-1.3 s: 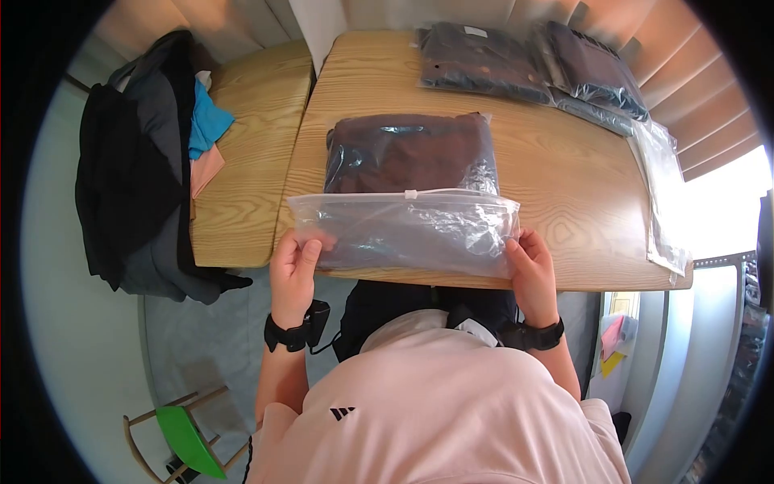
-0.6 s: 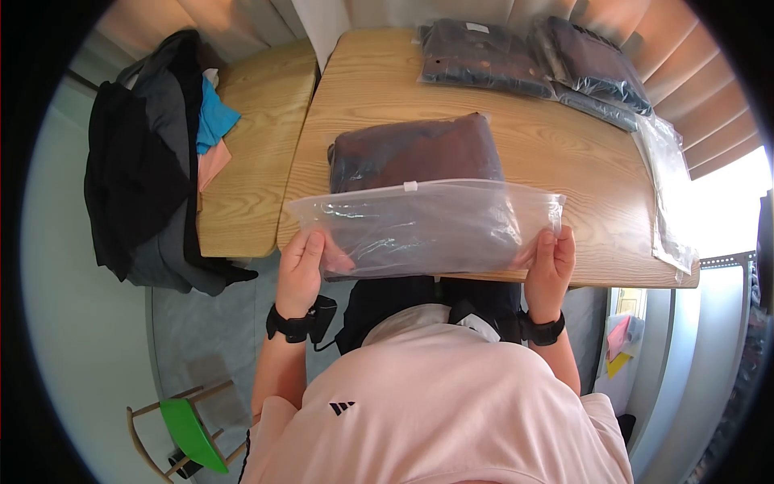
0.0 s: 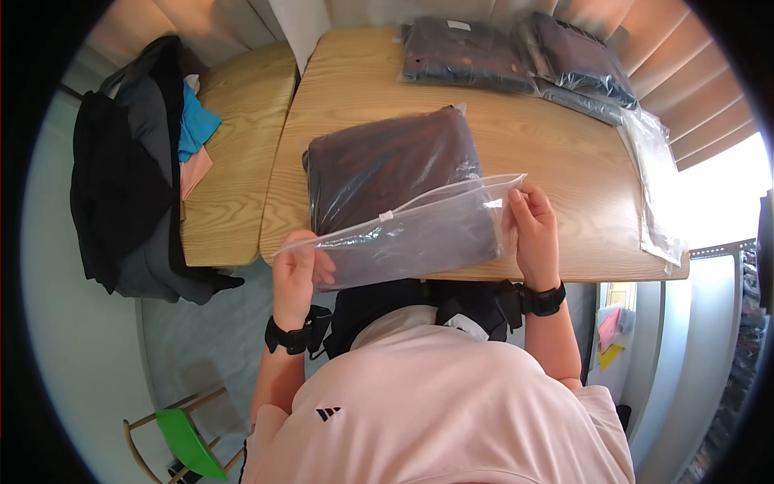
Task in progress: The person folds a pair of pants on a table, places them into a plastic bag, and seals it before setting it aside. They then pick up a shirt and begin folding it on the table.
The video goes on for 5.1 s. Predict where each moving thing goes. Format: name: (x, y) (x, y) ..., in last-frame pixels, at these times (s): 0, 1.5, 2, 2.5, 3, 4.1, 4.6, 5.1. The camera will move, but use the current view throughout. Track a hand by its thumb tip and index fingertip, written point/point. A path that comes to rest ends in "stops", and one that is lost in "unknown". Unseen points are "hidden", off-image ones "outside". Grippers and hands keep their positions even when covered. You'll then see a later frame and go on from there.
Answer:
clear zip bag with folded brown pants: (397, 196) (377, 179) (377, 178) (383, 173) (379, 185) (390, 174) (372, 147) (381, 133)
left hand: (304, 240)/(319, 250) (395, 243)/(357, 189) (393, 243)/(354, 189) unknown
right hand: (516, 189)/(505, 193) (393, 219)/(381, 184) (394, 222)/(382, 185) (361, 185)/(365, 176) (403, 173)/(405, 172) (459, 226)/(462, 181) (485, 170)/(486, 111) (467, 144)/(470, 122)

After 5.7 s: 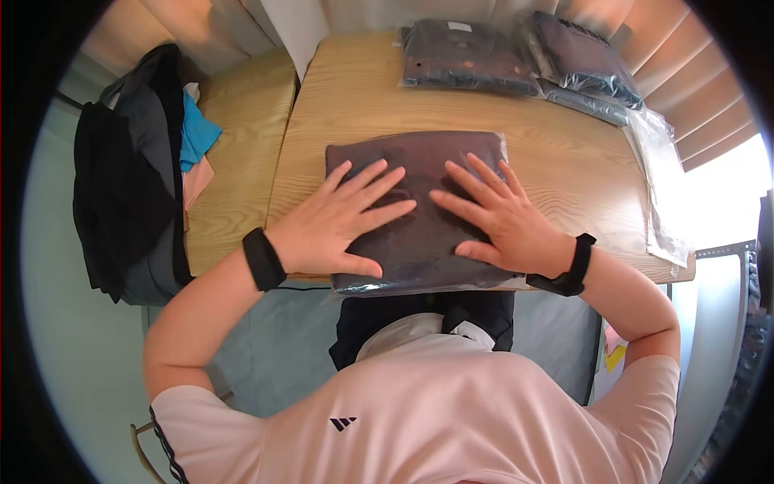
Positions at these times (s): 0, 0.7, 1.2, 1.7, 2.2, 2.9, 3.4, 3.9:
clear zip bag with folded brown pants: (418, 212) (414, 207) (425, 211) (426, 211) (434, 223) (505, 219) (502, 202) (619, 106)
left hand: (383, 264)/(396, 188) (391, 281)/(412, 215) (391, 277)/(410, 210) (296, 201)/(305, 191) (373, 213)/(370, 185) (440, 196)/(451, 190) (444, 207)/(450, 193) (529, 77)/(546, 95)
right hand: (462, 238)/(451, 185) (449, 254)/(433, 212) (456, 257)/(435, 206) (497, 248)/(509, 202) (515, 244)/(528, 204) (556, 268)/(516, 237) (561, 250)/(530, 217) (683, 189)/(653, 138)

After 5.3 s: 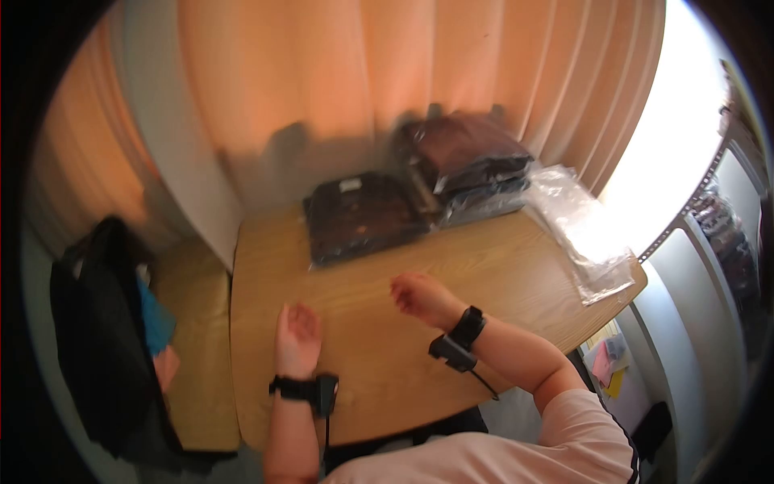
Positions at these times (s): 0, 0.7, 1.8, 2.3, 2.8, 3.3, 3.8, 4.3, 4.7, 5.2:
black sweatshirt: (91, 348) (91, 348) (84, 363) (136, 405) (286, 417) (306, 389) (275, 397) (130, 279) (317, 384) (316, 381)
left hand: (281, 305)/(295, 306) (270, 301)/(276, 305) (122, 369)/(114, 371) (172, 326)/(175, 305) (352, 432)/(350, 411) (298, 423)/(292, 403) (125, 324)/(123, 303) unknown
right hand: (398, 271)/(396, 278) (300, 405)/(304, 402) (467, 349)/(461, 352) (444, 368)/(439, 360) (409, 412)/(399, 385) (437, 404)/(424, 388) (567, 336)/(558, 317) (412, 120)/(389, 112) (389, 300)/(378, 316) (337, 324)/(334, 323)

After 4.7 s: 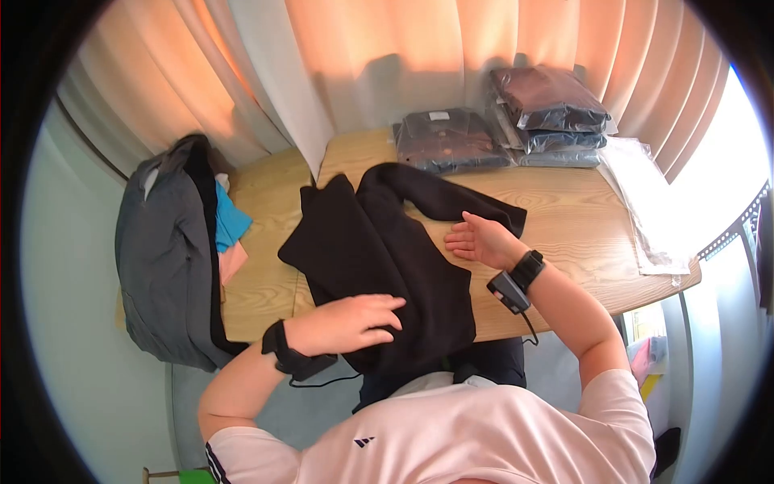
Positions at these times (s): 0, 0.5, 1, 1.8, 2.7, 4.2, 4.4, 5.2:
black sweatshirt: (387, 266) (384, 274) (430, 243) (425, 266) (406, 228) (421, 247) (419, 245) (419, 277)
left hand: (389, 338)/(392, 329) (310, 242)/(290, 219) (307, 278)/(305, 259) (342, 214)/(338, 193) (292, 257)/(290, 233) (324, 339)/(323, 323) (315, 346)/(325, 323) (290, 360)/(305, 346)
right hand: (465, 212)/(452, 229) (417, 216)/(413, 219) (571, 198)/(565, 199) (493, 153)/(509, 173) (521, 262)/(521, 263) (564, 302)/(543, 317) (560, 300)/(553, 288) (512, 267)/(504, 236)

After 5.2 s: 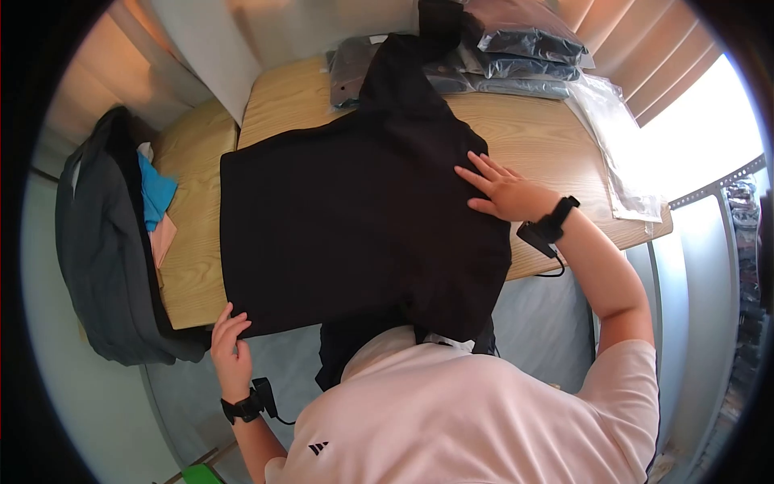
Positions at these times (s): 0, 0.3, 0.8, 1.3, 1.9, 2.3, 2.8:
black sweatshirt: (363, 224) (366, 215) (369, 216) (353, 206) (350, 192) (353, 189) (366, 191)
left hand: (235, 345)/(247, 326) (249, 341)/(258, 319) (246, 337)/(254, 316) (215, 286)/(210, 272) (228, 243)/(225, 237) (230, 239)/(221, 233) (345, 269)/(340, 229)
right hand: (473, 206)/(462, 170) (503, 193)/(487, 161) (471, 332)/(467, 312) (548, 222)/(529, 214) (464, 129)/(448, 137) (490, 164)/(486, 154) (444, 237)/(438, 195)

